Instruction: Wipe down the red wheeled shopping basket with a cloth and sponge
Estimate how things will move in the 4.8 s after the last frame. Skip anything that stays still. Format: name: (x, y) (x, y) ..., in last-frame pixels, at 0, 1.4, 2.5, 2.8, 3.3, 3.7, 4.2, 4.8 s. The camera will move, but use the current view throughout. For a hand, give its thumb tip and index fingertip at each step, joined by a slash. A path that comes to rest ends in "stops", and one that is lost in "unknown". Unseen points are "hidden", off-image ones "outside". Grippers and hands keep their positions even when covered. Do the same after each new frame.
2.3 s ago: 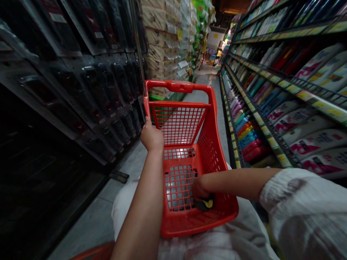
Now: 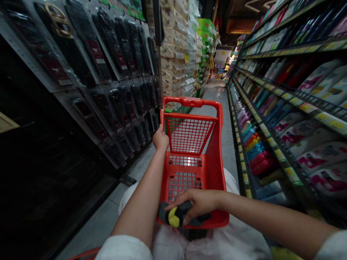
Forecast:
red wheeled shopping basket: (190, 160) (181, 152) (179, 153) (178, 155) (181, 158) stops
grey and yellow cleaning cloth: (179, 215) (208, 188) (208, 142) (215, 108) (210, 137) (204, 131) (202, 150) (196, 162)
left hand: (163, 133)/(161, 125) (158, 141)/(158, 129) (155, 142)/(155, 130) (154, 145)/(155, 133) (158, 140)/(156, 133) (161, 144)/(160, 135) stops
right hand: (186, 231)/(167, 215) (211, 179)/(210, 189) (218, 144)/(203, 143) (220, 111)/(213, 107) (216, 138)/(205, 138) (207, 132)/(203, 132) (205, 153)/(201, 151) (197, 166)/(193, 167)

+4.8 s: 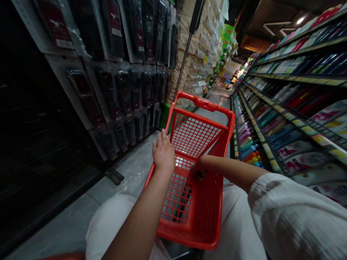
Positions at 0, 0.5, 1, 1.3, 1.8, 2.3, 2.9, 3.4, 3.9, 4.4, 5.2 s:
red wheeled shopping basket: (188, 168) (189, 166) (189, 165) (189, 165) (190, 164) (189, 164) (187, 164) (185, 159) (181, 157) (182, 149) (188, 144)
grey and yellow cleaning cloth: (200, 173) (199, 188) (199, 210) (213, 161) (202, 195) (190, 218) (206, 218) (202, 175) (213, 144) (223, 131) (245, 119)
left hand: (168, 147)/(169, 134) (168, 146)/(168, 135) (169, 146)/(168, 134) (169, 146)/(168, 134) (170, 146)/(168, 134) (170, 146)/(168, 133) (169, 146)/(167, 133) (169, 142)/(166, 130) (195, 149)/(194, 144) (208, 158)/(208, 151) (196, 160)/(196, 157)

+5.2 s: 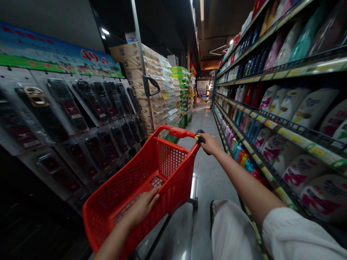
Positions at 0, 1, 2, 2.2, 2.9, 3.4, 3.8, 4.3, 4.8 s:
red wheeled shopping basket: (152, 183) (146, 195) (143, 193) (143, 191) (143, 194) (142, 193) (142, 193) (144, 190) (146, 185)
grey and yellow cleaning cloth: (200, 137) (201, 141) (189, 165) (193, 154) (176, 166) (174, 171) (160, 193) (196, 152) (186, 171)
left hand: (160, 196)/(165, 191) (153, 208)/(158, 199) (159, 196)/(161, 201) (160, 196)/(163, 198) (158, 193)/(161, 202) (156, 192)/(162, 202) (153, 191)/(162, 194) (161, 188)/(162, 196) (168, 177)/(170, 180)
right hand: (202, 142)/(198, 135) (199, 143)/(197, 136) (188, 167)/(191, 159) (192, 156)/(195, 148) (179, 178)/(170, 167) (178, 183)/(168, 173) (165, 205)/(155, 193) (195, 151)/(197, 142) (185, 171)/(188, 162)

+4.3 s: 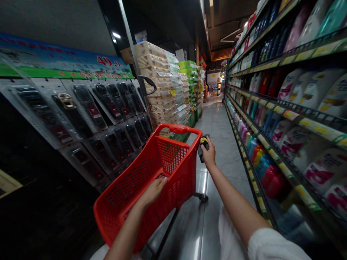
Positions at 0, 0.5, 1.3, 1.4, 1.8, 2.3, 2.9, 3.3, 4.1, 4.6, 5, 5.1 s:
red wheeled shopping basket: (155, 179) (157, 175) (153, 175) (153, 176) (154, 175) (154, 175) (157, 172) (158, 170) stops
grey and yellow cleaning cloth: (203, 146) (194, 163) (179, 169) (185, 162) (180, 171) (163, 197) (190, 159) (189, 160) (173, 180) (187, 162) (178, 174) (180, 172)
left hand: (169, 178)/(171, 185) (175, 168)/(179, 172) (170, 164)/(175, 168) (168, 164)/(179, 171) (164, 163)/(181, 173) (162, 164)/(179, 176) (176, 171)/(181, 173) (175, 167)/(179, 170) stops
right hand: (202, 145)/(205, 136) (193, 164)/(196, 156) (180, 177)/(177, 167) (186, 171)/(182, 162) (180, 180)/(178, 171) (167, 209)/(161, 195) (194, 169)/(188, 160) (193, 170)/(187, 162) (176, 188)/(170, 177) (187, 166)/(186, 156) (177, 182)/(176, 169) (183, 181)/(177, 170)

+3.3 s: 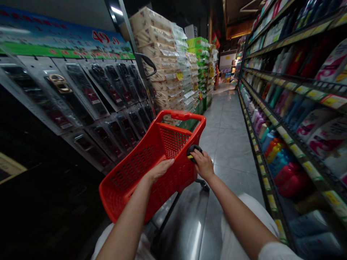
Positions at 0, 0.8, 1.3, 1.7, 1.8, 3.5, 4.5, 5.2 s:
red wheeled shopping basket: (157, 162) (159, 160) (158, 161) (159, 161) (159, 161) (160, 159) (157, 157) (161, 156)
grey and yellow cleaning cloth: (193, 152) (174, 173) (190, 155) (180, 166) (183, 164) (195, 171) (177, 165) (184, 176)
left hand: (176, 161)/(181, 163) (176, 158)/(180, 163) (176, 159)/(181, 162) (176, 159)/(181, 162) (176, 159)/(180, 162) (177, 155)/(182, 158) (176, 149)/(180, 153) (180, 149)/(183, 153)
right hand: (197, 163)/(190, 154) (177, 181)/(172, 169) (191, 159)/(190, 147) (179, 175)/(179, 161) (186, 174)/(179, 162) (192, 169)/(192, 160) (176, 170)/(179, 157) (184, 176)/(187, 172)

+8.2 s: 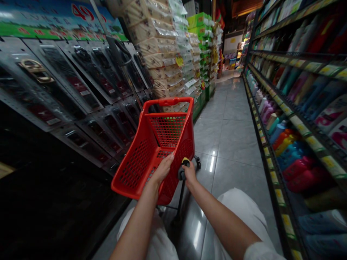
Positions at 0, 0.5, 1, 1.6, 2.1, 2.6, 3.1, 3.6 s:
red wheeled shopping basket: (159, 150) (158, 151) (157, 152) (154, 154) (153, 154) (150, 157) (152, 154) (158, 148)
grey and yellow cleaning cloth: (184, 167) (178, 158) (176, 163) (173, 159) (175, 151) (160, 188) (180, 150) (177, 171)
left hand: (175, 155)/(180, 152) (167, 152)/(180, 154) (167, 154)/(180, 155) (161, 153)/(178, 155) (158, 153)/(178, 156) (151, 156)/(176, 157) (162, 153)/(179, 154) (167, 150)/(180, 153)
right hand: (182, 164)/(182, 157) (176, 161)/(176, 153) (174, 165)/(173, 159) (174, 163)/(169, 154) (176, 158)/(170, 151) (166, 194)/(155, 182) (178, 150)/(179, 142) (176, 176)/(177, 166)

